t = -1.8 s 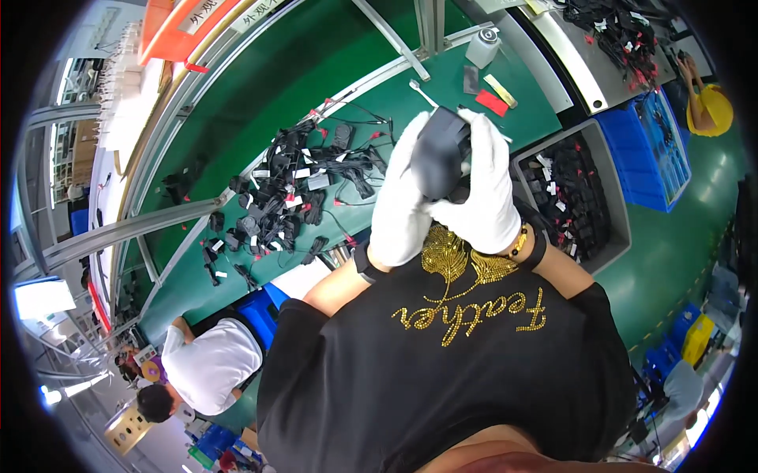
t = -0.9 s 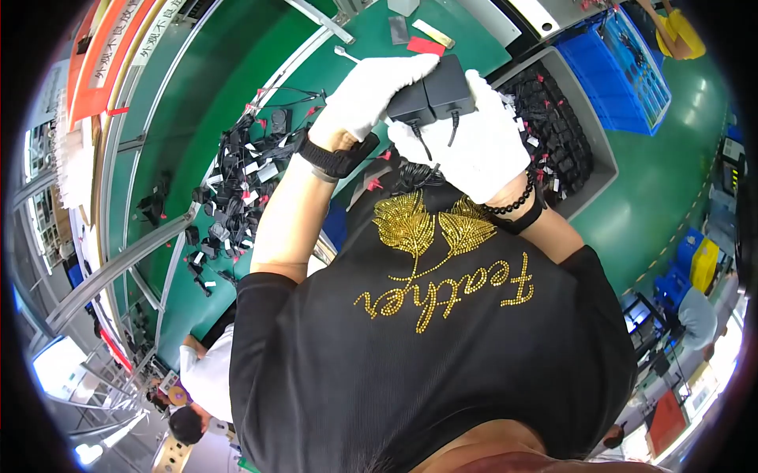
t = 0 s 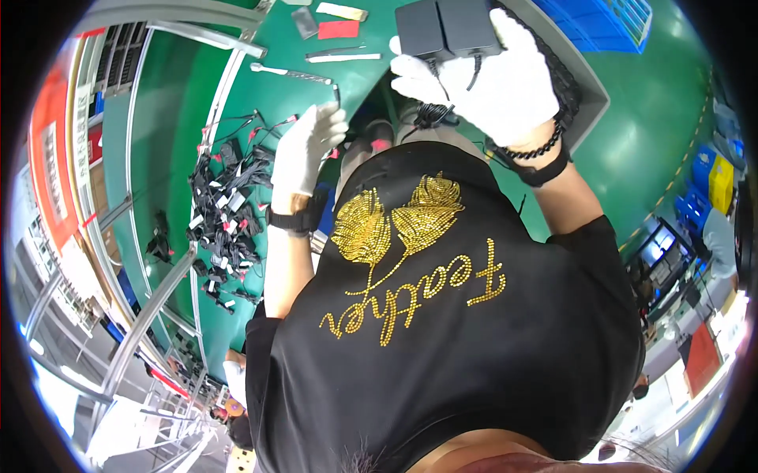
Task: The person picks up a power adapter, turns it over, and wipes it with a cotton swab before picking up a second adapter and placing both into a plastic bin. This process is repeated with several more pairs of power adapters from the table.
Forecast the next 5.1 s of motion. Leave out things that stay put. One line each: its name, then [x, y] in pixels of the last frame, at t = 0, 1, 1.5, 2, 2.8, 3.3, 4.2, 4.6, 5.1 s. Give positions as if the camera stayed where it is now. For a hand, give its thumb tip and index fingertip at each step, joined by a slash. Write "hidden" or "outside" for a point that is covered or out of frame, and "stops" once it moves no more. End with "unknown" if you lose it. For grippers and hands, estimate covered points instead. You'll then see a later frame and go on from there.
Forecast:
black power adapter: hidden hidden hidden hidden hidden hidden [250, 179] [254, 214] [263, 251]
black power adapter: hidden hidden hidden hidden hidden hidden hidden [214, 235] [222, 213]
left hand: [310, 109]/[334, 107] [344, 176]/[347, 168] [342, 182]/[344, 175] [346, 188]/[348, 182] [345, 198]/[345, 190] [357, 191]/[355, 186] [250, 170]/[243, 181] [260, 221]/[246, 221] [260, 260]/[251, 241]
right hand: [481, 33]/[422, 21] [492, 113]/[472, 104] [481, 113]/[471, 108] [481, 112]/[467, 107] [511, 73]/[517, 72] [503, 71]/[509, 62] [234, 163]/[216, 162] [212, 226]/[203, 230] [221, 207]/[216, 203]

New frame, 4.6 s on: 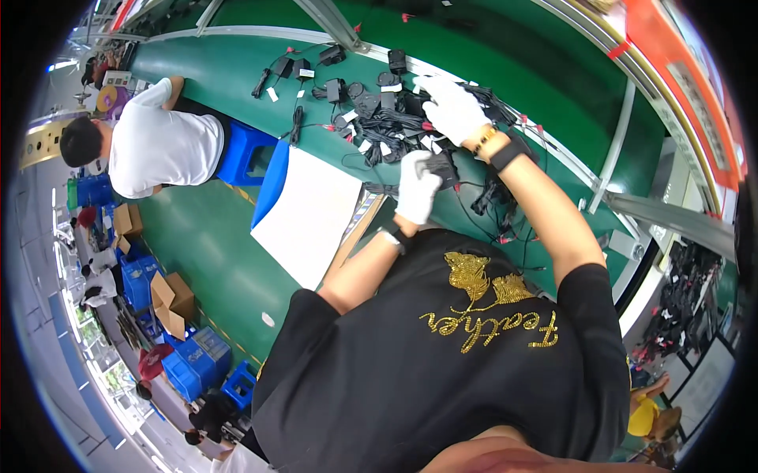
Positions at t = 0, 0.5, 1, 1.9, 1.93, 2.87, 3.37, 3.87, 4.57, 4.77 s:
black power adapter: [442, 169] [421, 204] [349, 129] [539, 220] [540, 223] [542, 249] [537, 259] [543, 263] [531, 270] [530, 271]
black power adapter: [411, 104] [422, 102] [556, 114] [594, 237] [594, 239] [560, 278] [539, 299] [547, 303] [524, 309] [523, 309]
left hand: [437, 179]/[428, 153] [411, 201]/[423, 176] [336, 121]/[319, 80] [528, 178]/[564, 192] [530, 181]/[565, 194] [546, 289]/[564, 240] [532, 285]/[562, 255] [536, 291]/[561, 264] [520, 293]/[543, 277] [516, 290]/[541, 280]
right hand: [428, 106]/[417, 87] [434, 107]/[432, 93] [584, 124]/[528, 115] [606, 250]/[581, 228] [605, 252]/[582, 229] [569, 289]/[571, 261] [565, 289]/[558, 267] [587, 289]/[581, 270] [553, 311]/[547, 296] [554, 309]/[550, 292]

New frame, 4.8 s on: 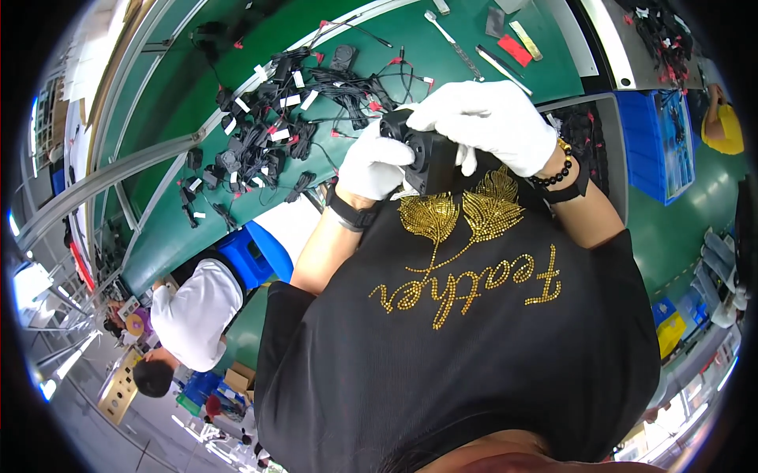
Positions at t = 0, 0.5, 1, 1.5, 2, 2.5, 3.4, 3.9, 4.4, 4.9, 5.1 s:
black power adapter: [398, 127] [391, 123] [399, 128] [398, 136] [408, 145] [405, 145] [403, 150] [400, 145] [406, 149] [401, 154] [389, 143]
black power adapter: [431, 162] [422, 152] [431, 163] [434, 175] [437, 182] [436, 182] [434, 185] [432, 175] [442, 183] [449, 134] [435, 128]
left hand: [400, 157]/[431, 116] [396, 153]/[426, 112] [400, 165]/[429, 117] [415, 177]/[420, 120] [416, 181]/[428, 133] [412, 179]/[426, 129] [416, 185]/[424, 139] [418, 182]/[424, 133] [425, 195]/[427, 131] [441, 163]/[415, 125] [444, 159]/[398, 112]
right hand: [443, 128]/[421, 120] [437, 121]/[418, 114] [449, 93]/[419, 108] [439, 157]/[430, 146] [450, 163]/[439, 158] [459, 166]/[440, 156] [453, 159]/[447, 154] [468, 141]/[451, 128] [449, 149]/[433, 140] [442, 140]/[422, 93] [468, 113]/[440, 86]

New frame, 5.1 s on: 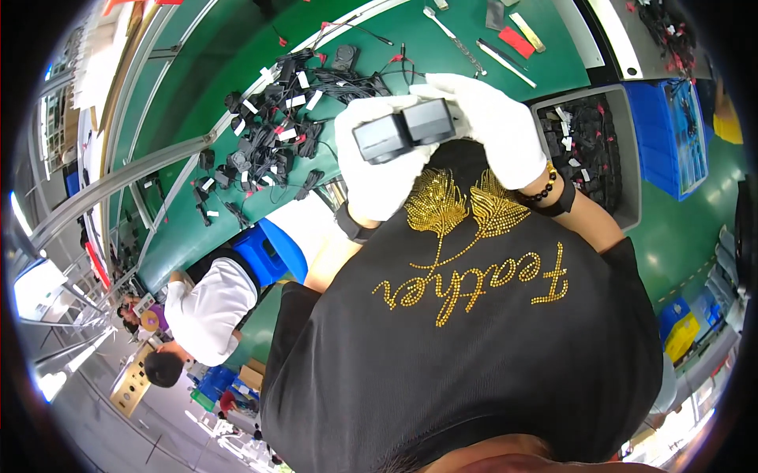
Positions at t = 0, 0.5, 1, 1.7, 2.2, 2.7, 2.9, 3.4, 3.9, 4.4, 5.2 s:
black power adapter: [383, 138] [378, 121] [386, 86] [462, 61] [478, 93] [456, 37] [459, 42] [437, 84] [455, 108] [478, 104] [478, 108]
black power adapter: [429, 122] [422, 99] [409, 57] [492, 76] [503, 113] [499, 56] [505, 59] [482, 100] [503, 121] [518, 116] [516, 119]
black power adapter: hidden hidden hidden hidden hidden [316, 2] [337, 29] [317, 39] stops
left hand: [439, 152]/[390, 108] [431, 129]/[387, 91] [430, 89]/[376, 58] outside outside [325, 6]/[311, 11] [344, 38]/[328, 36] [452, 112]/[435, 38] [445, 41]/[473, 64] [477, 72]/[489, 69] [478, 55]/[496, 76]
right hand: [461, 105]/[433, 80] [439, 106]/[419, 75] [395, 125]/[413, 34] [518, 50]/[467, 42] [540, 90]/[498, 73] [539, 32]/[456, 16] [547, 34]/[454, 15] [536, 63]/[435, 63] [538, 81]/[469, 85] [553, 88]/[489, 91] [545, 108]/[510, 82]

